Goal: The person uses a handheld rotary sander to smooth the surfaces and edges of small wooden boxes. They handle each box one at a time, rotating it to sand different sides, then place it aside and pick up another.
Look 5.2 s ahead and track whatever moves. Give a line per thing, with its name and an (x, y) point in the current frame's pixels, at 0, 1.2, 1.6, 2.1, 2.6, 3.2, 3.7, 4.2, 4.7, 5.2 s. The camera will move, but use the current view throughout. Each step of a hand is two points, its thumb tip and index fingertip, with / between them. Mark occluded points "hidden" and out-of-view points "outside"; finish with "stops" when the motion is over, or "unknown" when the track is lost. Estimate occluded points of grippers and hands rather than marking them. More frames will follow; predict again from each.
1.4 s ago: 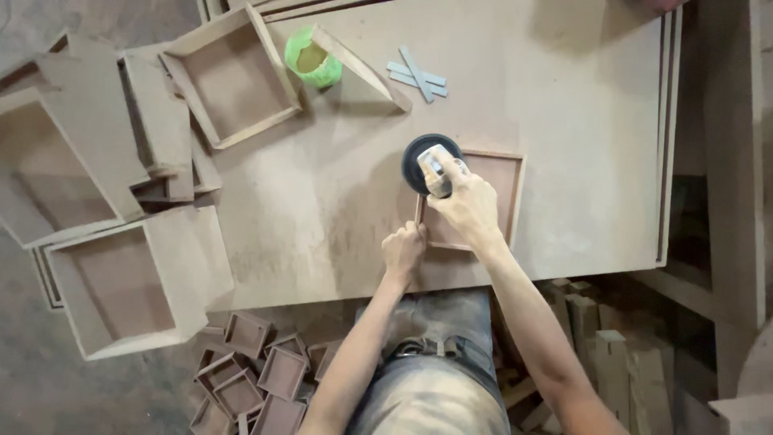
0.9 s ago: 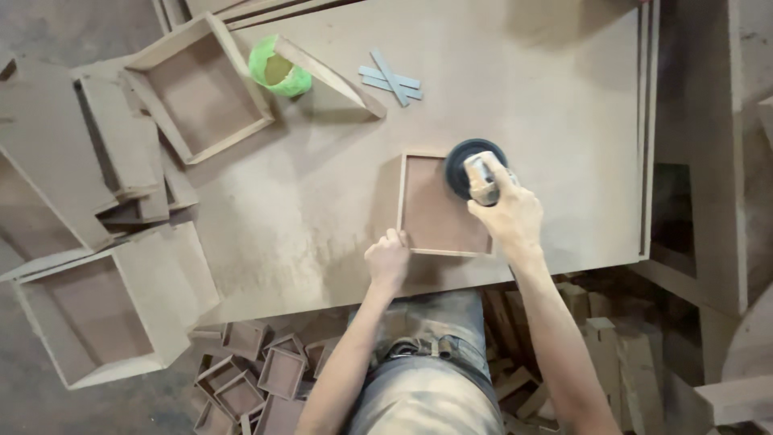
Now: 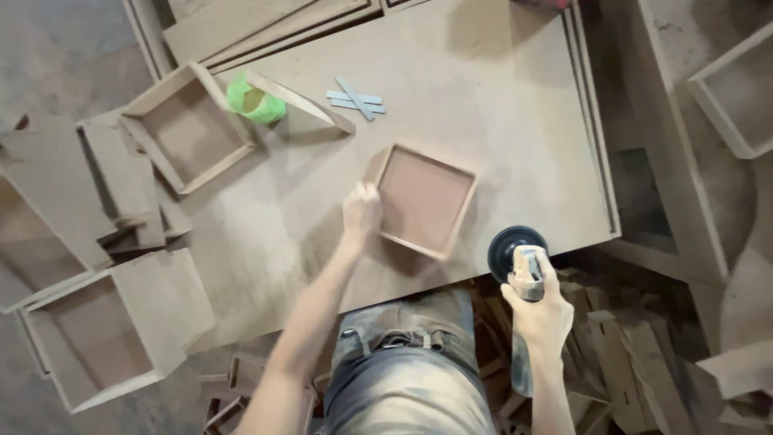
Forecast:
handheld rotary sander with black disc: (524, 273) (477, 189) (509, 280) (466, 245) (399, 209) (477, 216) (518, 308) (559, 317) (583, 318) (581, 323)
small square wooden box: (423, 202) (422, 203) (431, 204) (422, 207) (430, 216) (411, 214) (421, 206) (416, 211) (378, 187) outside
left hand: (373, 193)/(373, 194) (394, 231)/(391, 244) (396, 199)/(377, 177) (400, 240)/(387, 243) (404, 257)/(388, 260) (387, 250)/(379, 260) (399, 248)/(385, 244) (381, 207)/(376, 206) (351, 185)/(349, 181) outside
right hand: (504, 283)/(541, 251) (464, 209)/(479, 167) (489, 291)/(522, 259) (451, 259)/(473, 227) (394, 227)/(392, 195) (462, 233)/(483, 195) (496, 313)/(536, 293) (535, 319)/(585, 312) (560, 317)/(610, 313) (559, 321)/(609, 321)

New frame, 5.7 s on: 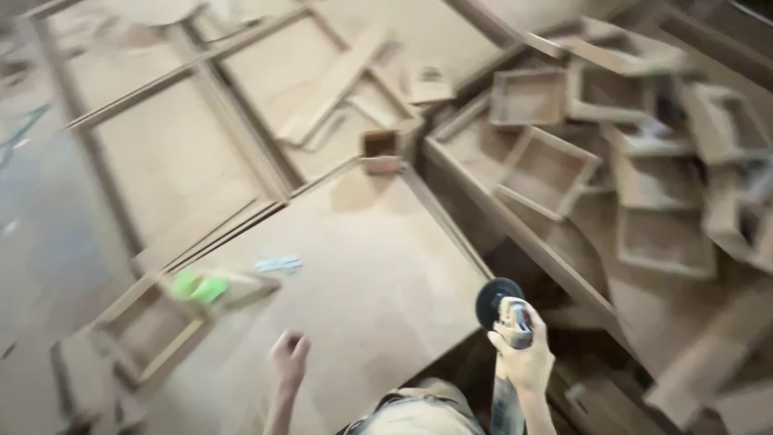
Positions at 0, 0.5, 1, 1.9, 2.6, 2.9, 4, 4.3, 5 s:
handheld rotary sander with black disc: (510, 321) (475, 286) (453, 307) (466, 317) (427, 291) (401, 301) (319, 345) (371, 305) (373, 295)
small square wooden box: (1, 353) (1, 353) outside (349, 326) (355, 311) (357, 304) (356, 302) (355, 306) (351, 309)
left hand: (308, 333)/(306, 334) (166, 401)/(136, 398) (32, 407)/(48, 390) (346, 317)/(344, 307) (323, 333)/(323, 322) (330, 325)/(325, 315) (332, 325)/(327, 316) (332, 329)/(328, 319) (331, 332)/(323, 328)
right hand: (493, 332)/(529, 307) (438, 280)/(459, 252) (440, 301)/(453, 282) (463, 319)/(463, 303) (416, 304)/(438, 267) (392, 315)/(413, 274) (332, 368)/(309, 327) (370, 331)/(364, 283) (374, 320)/(367, 276)

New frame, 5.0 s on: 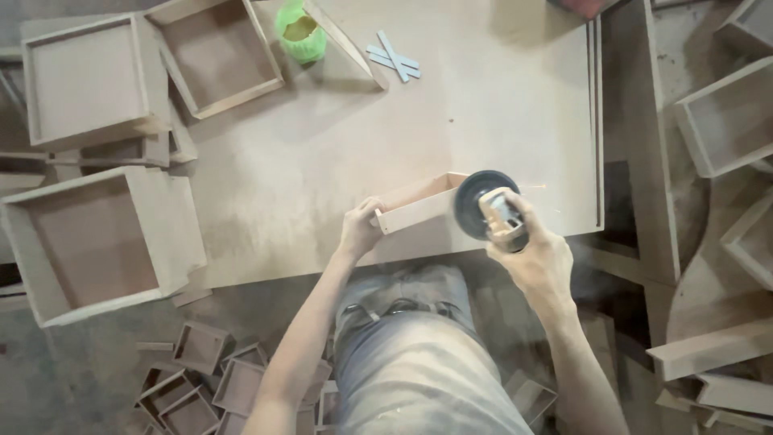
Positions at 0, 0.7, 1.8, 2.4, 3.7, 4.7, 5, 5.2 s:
handheld rotary sander with black disc: (499, 219) (480, 234) (410, 248) (536, 220) (400, 230) (588, 269) (559, 273) (533, 261)
left hand: (387, 219)/(383, 211) (381, 220)/(382, 214) (382, 211)/(384, 205) (382, 218)/(379, 207) (366, 208)/(366, 186) (392, 223)/(384, 197) (423, 221)/(425, 182) (383, 229)/(386, 184)
right hand: (483, 246)/(503, 193) (466, 260)/(489, 207) (416, 276)/(407, 230) (519, 247)/(551, 199) (402, 260)/(399, 204) (561, 276)/(617, 248) (533, 281)/(586, 249) (507, 277)/(553, 233)

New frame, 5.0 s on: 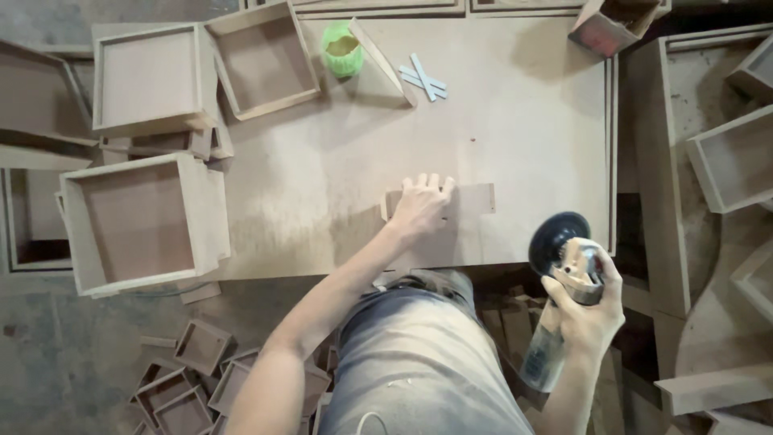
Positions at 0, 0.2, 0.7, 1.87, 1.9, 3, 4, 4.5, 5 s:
handheld rotary sander with black disc: (570, 271) (545, 257) (408, 220) (463, 211) (461, 210) (506, 207) (413, 218) (535, 237) (557, 267)
left hand: (441, 220)/(445, 183) (402, 225)/(409, 182) (399, 206)/(399, 187) (393, 209)/(395, 195) (392, 209)/(395, 196) (395, 214)/(395, 203) (392, 209)/(394, 198) (392, 218)/(393, 203) (401, 227)/(412, 193)
right hand: (544, 278)/(597, 249) (520, 271)/(565, 231) (413, 248)/(406, 198) (453, 240)/(470, 185) (449, 239)/(464, 185) (490, 234)/(511, 184) (413, 239)/(415, 198) (515, 260)/(552, 217) (532, 279)/(579, 244)

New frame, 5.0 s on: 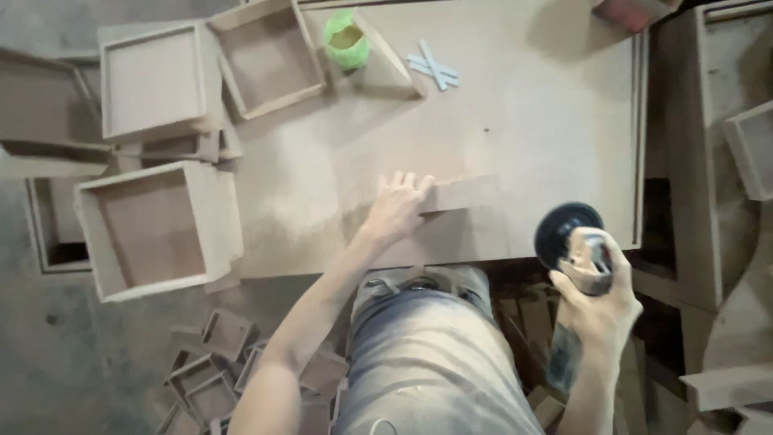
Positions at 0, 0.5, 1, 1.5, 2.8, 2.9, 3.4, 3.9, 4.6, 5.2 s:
handheld rotary sander with black disc: (580, 261) (413, 220) (507, 205) (597, 278) (441, 145) (457, 145) (511, 210) (480, 158) (490, 179) (468, 241)
small square wooden box: (442, 203) (444, 201) (443, 200) (421, 178) (440, 185) (436, 187) (425, 194) (431, 182) stops
left hand: (415, 218)/(425, 182) (395, 203)/(399, 193) (392, 206)/(393, 196) (438, 226)/(441, 218) (401, 220)/(393, 228) (400, 220)/(392, 228) (404, 230)/(394, 241) (391, 149)/(392, 149) (389, 151)/(390, 153) (385, 152)/(385, 153)
right hand: (552, 273)/(605, 237) (419, 248)/(412, 196) (502, 234)/(520, 181) (571, 282)/(621, 254) (434, 169)/(440, 124) (449, 168)/(460, 123) (493, 222)/(522, 192) (466, 176)/(490, 140) (474, 196)/(499, 161) (454, 259)/(477, 231)

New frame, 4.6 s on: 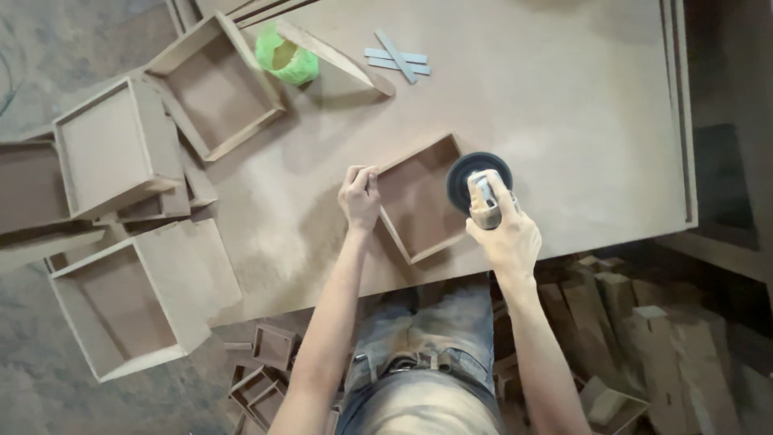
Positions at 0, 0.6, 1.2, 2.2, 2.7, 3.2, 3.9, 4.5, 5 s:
handheld rotary sander with black disc: (484, 198) (473, 265) (534, 258) (415, 219) (479, 262) (590, 249) (582, 315) (455, 206) (443, 180)
small square wooden box: (429, 199) (430, 196) (434, 184) (463, 160) (462, 163) (466, 174) (429, 171) (454, 198) (458, 195)
left hand: (372, 170)/(374, 171) (368, 170)/(370, 170) (392, 163)/(383, 157) (419, 139)/(421, 139) (416, 143)/(418, 141) (460, 188)/(450, 179) (428, 233)/(440, 229) (413, 234)/(402, 240) (414, 234)/(406, 244)
right hand: (468, 219)/(492, 174) (459, 288)/(482, 253) (511, 275)/(546, 242) (412, 240)/(414, 208) (471, 286)/(485, 248) (562, 262)/(613, 232) (553, 318)/(609, 300) (443, 230)/(460, 187) (439, 202)/(444, 160)

